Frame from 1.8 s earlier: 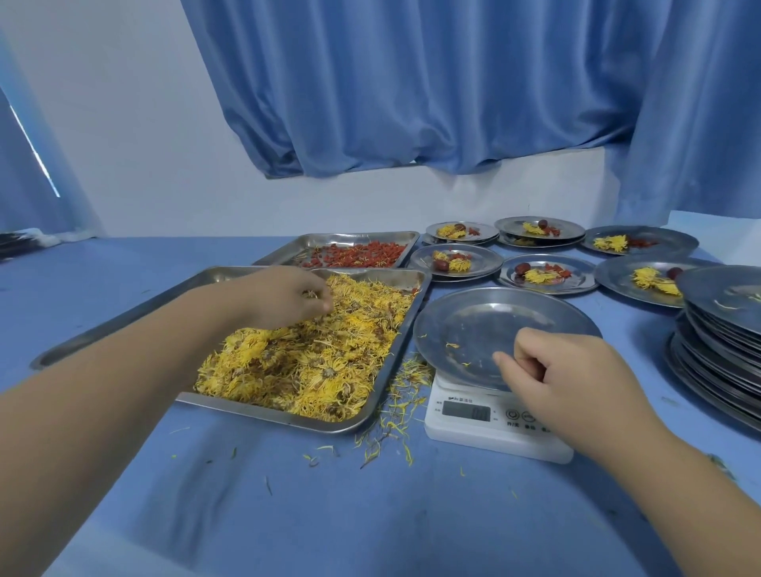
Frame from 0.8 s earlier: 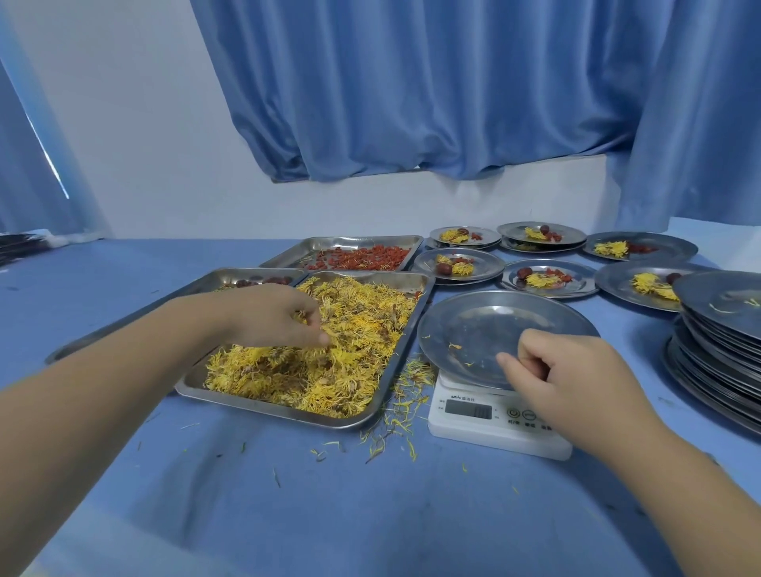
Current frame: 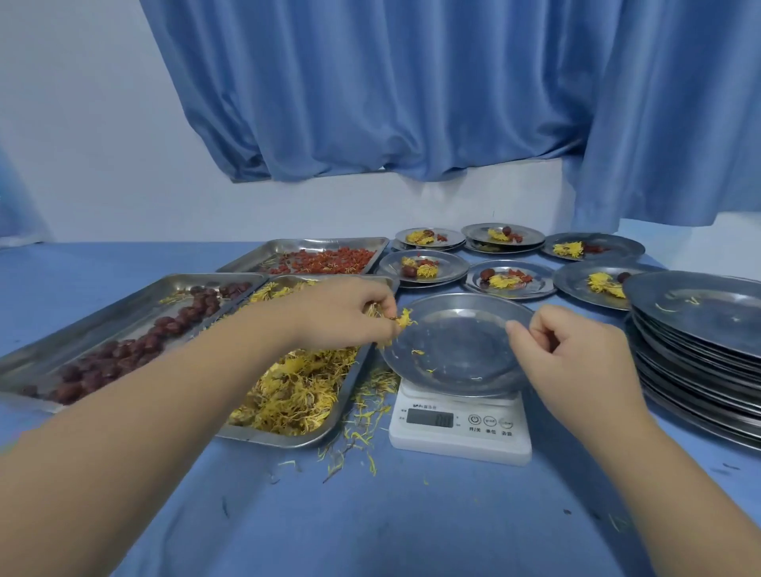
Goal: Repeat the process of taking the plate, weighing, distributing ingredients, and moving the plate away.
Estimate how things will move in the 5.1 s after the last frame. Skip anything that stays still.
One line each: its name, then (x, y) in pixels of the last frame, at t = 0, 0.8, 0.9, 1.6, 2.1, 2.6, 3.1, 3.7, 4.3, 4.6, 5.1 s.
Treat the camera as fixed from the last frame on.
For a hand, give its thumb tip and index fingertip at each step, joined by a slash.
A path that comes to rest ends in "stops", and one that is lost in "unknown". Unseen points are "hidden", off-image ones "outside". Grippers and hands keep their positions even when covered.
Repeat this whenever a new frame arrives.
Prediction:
bunch of dried yellow chrysanthemums: (394, 318) (456, 355) stops
dried red date: hidden hidden hidden hidden hidden hidden (308, 304) (424, 352) stops
left hand: (400, 326)/(394, 323) (403, 304)/(398, 317) (372, 307)/(374, 316) (150, 348)/(171, 346) (138, 363)/(167, 353) (129, 359)/(153, 353) (309, 289)/(326, 282) (452, 322)/(449, 313) (368, 255)/(373, 256) (324, 242)/(327, 245) (346, 270)/(344, 269)
right hand: (511, 326)/(553, 357) (477, 352)/(524, 380) (455, 359)/(497, 390) (318, 386)/(330, 380) (329, 379)/(340, 393) (343, 372)/(357, 396) (470, 282)/(447, 324) (567, 274)/(525, 311) (485, 221)/(477, 221) (473, 216)/(467, 220) (482, 239)/(473, 242)

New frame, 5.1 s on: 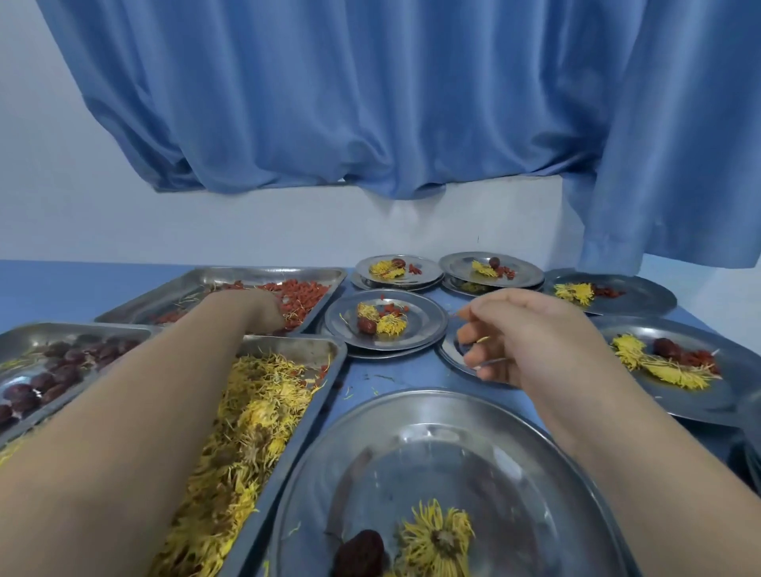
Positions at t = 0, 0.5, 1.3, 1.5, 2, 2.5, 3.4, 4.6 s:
pinch of red goji berries: hidden hidden hidden hidden (327, 323) (415, 478) (419, 486) (419, 486)
left hand: (279, 321)/(279, 317) (279, 322)/(293, 333) (273, 303)/(282, 304) (276, 294)/(274, 300) (322, 305)/(336, 302) (415, 421)/(451, 414) (370, 448)/(388, 441) (293, 457)/(314, 453)
right hand: (471, 310)/(456, 318) (481, 305)/(472, 316) (493, 303)/(482, 308) (495, 303)/(483, 308) (507, 286)/(499, 295) (520, 267)/(506, 274) (449, 388)/(458, 384) outside

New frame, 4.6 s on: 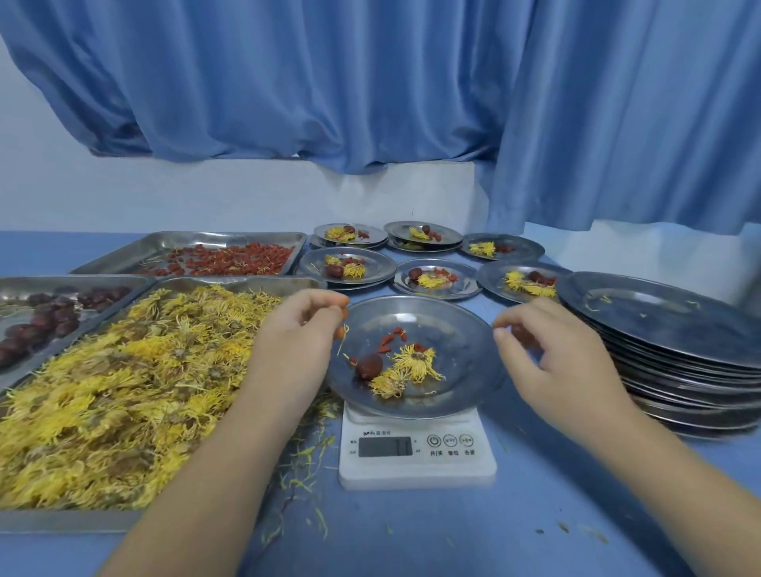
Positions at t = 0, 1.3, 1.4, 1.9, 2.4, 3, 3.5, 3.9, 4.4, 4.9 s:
round steel plate: (416, 355) (426, 280) (433, 263) (444, 255) (429, 268) stops
round steel plate: (666, 318) (666, 318) (666, 318) (666, 318) (666, 318) (666, 318) (666, 318) (634, 311) (639, 300) (498, 304)
bunch of dried yellow chrysanthemums: (403, 371) (417, 292) (420, 272) (430, 262) (423, 272) stops
dried red date: (369, 366) (385, 283) (391, 262) (411, 254) (405, 264) stops
pinch of red goji berries: (395, 340) (410, 275) (418, 260) (438, 253) (426, 266) stops
left hand: (336, 303)/(354, 291) (325, 302)/(336, 290) (326, 302)/(338, 291) (330, 300)/(336, 286) (329, 302)/(338, 294) (335, 298)/(345, 293) (393, 315)/(407, 315) (403, 329)/(424, 321) (386, 322)/(399, 311) (328, 300)/(332, 282)
right hand: (498, 334)/(493, 338) (487, 301)/(491, 292) (484, 284)/(487, 274) (485, 262)/(474, 268) (462, 283)/(464, 280) (453, 280)/(454, 281) (594, 305)/(589, 301) (650, 349)/(642, 343) (668, 308)/(677, 318) (570, 348)/(569, 368)

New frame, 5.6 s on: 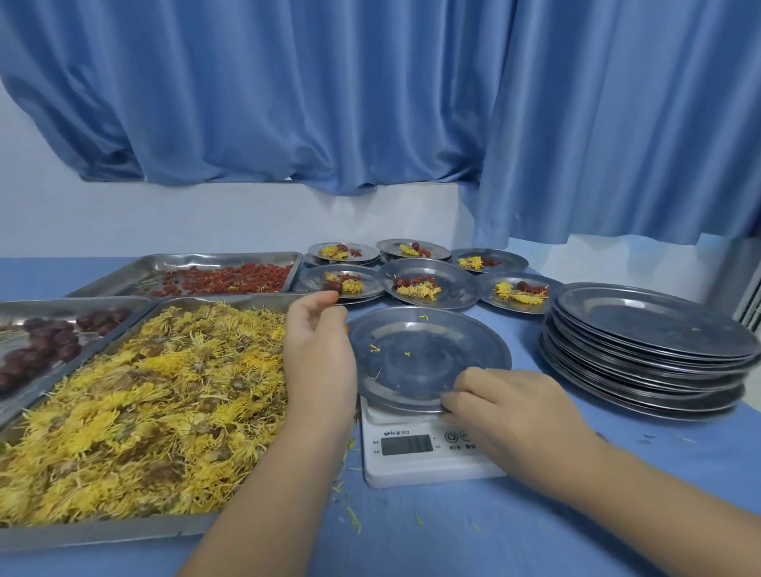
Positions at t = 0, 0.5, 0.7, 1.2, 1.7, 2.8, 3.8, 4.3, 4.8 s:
left hand: (336, 306)/(340, 289) (344, 309)/(350, 292) (347, 310)/(353, 294) (361, 313)/(368, 298) (410, 337)/(419, 314) (223, 310)/(249, 299) (259, 305)/(236, 319) (254, 346)/(276, 327) (250, 333)/(246, 344)
right hand: (468, 410)/(463, 412) (503, 463)/(488, 433) (485, 465)/(483, 431) (494, 443)/(499, 445) (520, 408)/(508, 395) (474, 364)/(453, 369) (485, 367)/(464, 369) (486, 373)/(470, 376) (484, 376)/(468, 382)

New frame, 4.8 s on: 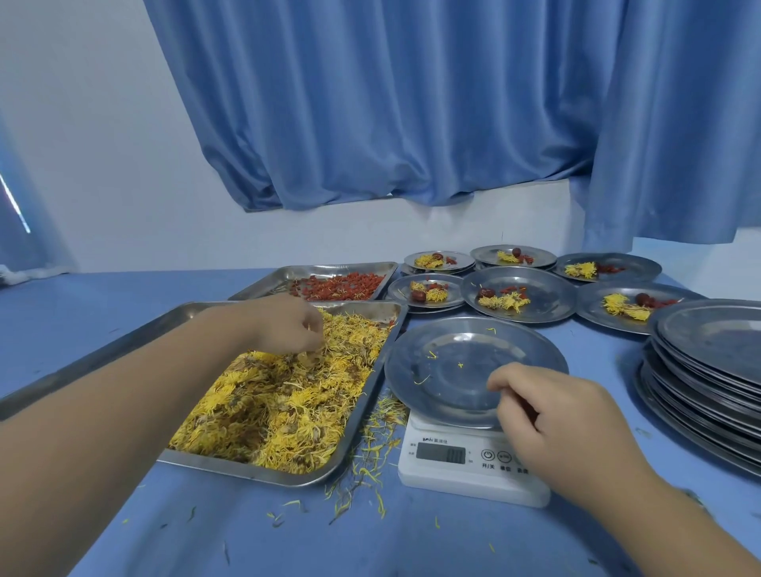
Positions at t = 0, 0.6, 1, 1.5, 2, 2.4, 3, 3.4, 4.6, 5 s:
bunch of dried yellow chrysanthemums: hidden hidden hidden (305, 338) (309, 328) (312, 320) (317, 307) (437, 330) (461, 374) (461, 374)
left hand: (323, 337)/(320, 345) (316, 354)/(325, 337) (327, 360)/(325, 343) (316, 314)/(317, 322) (316, 303)/(322, 323) (325, 357)/(313, 326) (324, 313)/(320, 297) (433, 332)/(420, 323) (422, 336)/(420, 354) (284, 311)/(288, 326)
right hand: (517, 399)/(498, 403) (514, 400)/(497, 405) (515, 401)/(500, 404) (513, 404)/(494, 403) (513, 404)/(494, 403) (512, 405)/(492, 404) (517, 399)/(495, 399) (538, 378)/(517, 379) (504, 405)/(481, 407) (373, 395)/(362, 390)

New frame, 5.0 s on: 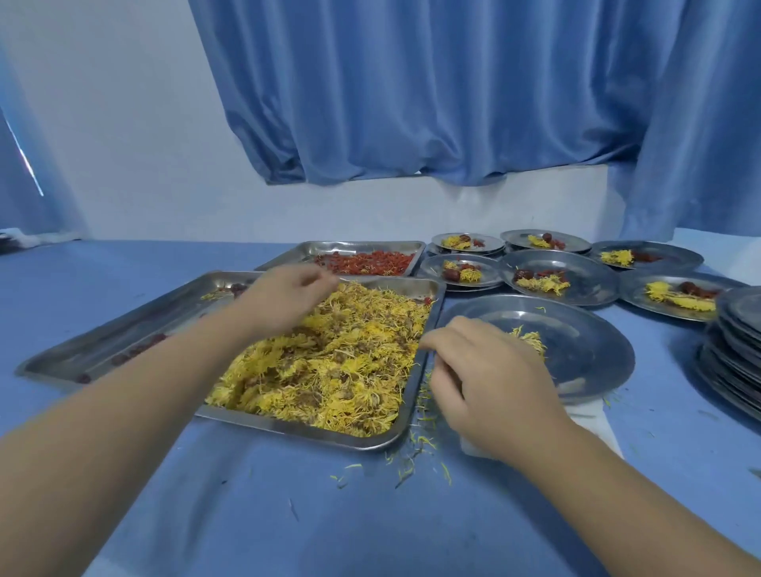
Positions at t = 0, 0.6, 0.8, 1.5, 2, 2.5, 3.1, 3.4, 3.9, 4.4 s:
left hand: (339, 276)/(340, 292) (232, 310)/(233, 309) (230, 324)/(239, 318) (297, 282)/(298, 282) (482, 313)/(502, 305) (456, 290)/(472, 278) (368, 256)/(373, 255) (394, 264)/(397, 268) (385, 275)/(399, 281) (383, 267)/(391, 267)
right hand: (445, 361)/(431, 356) (419, 371)/(410, 370) (419, 371)/(409, 370) (451, 345)/(434, 351) (587, 297)/(573, 287) (550, 286)/(540, 274) (535, 241)/(526, 241) (538, 240)/(528, 242) (547, 245)/(537, 242) (543, 240)/(534, 240)

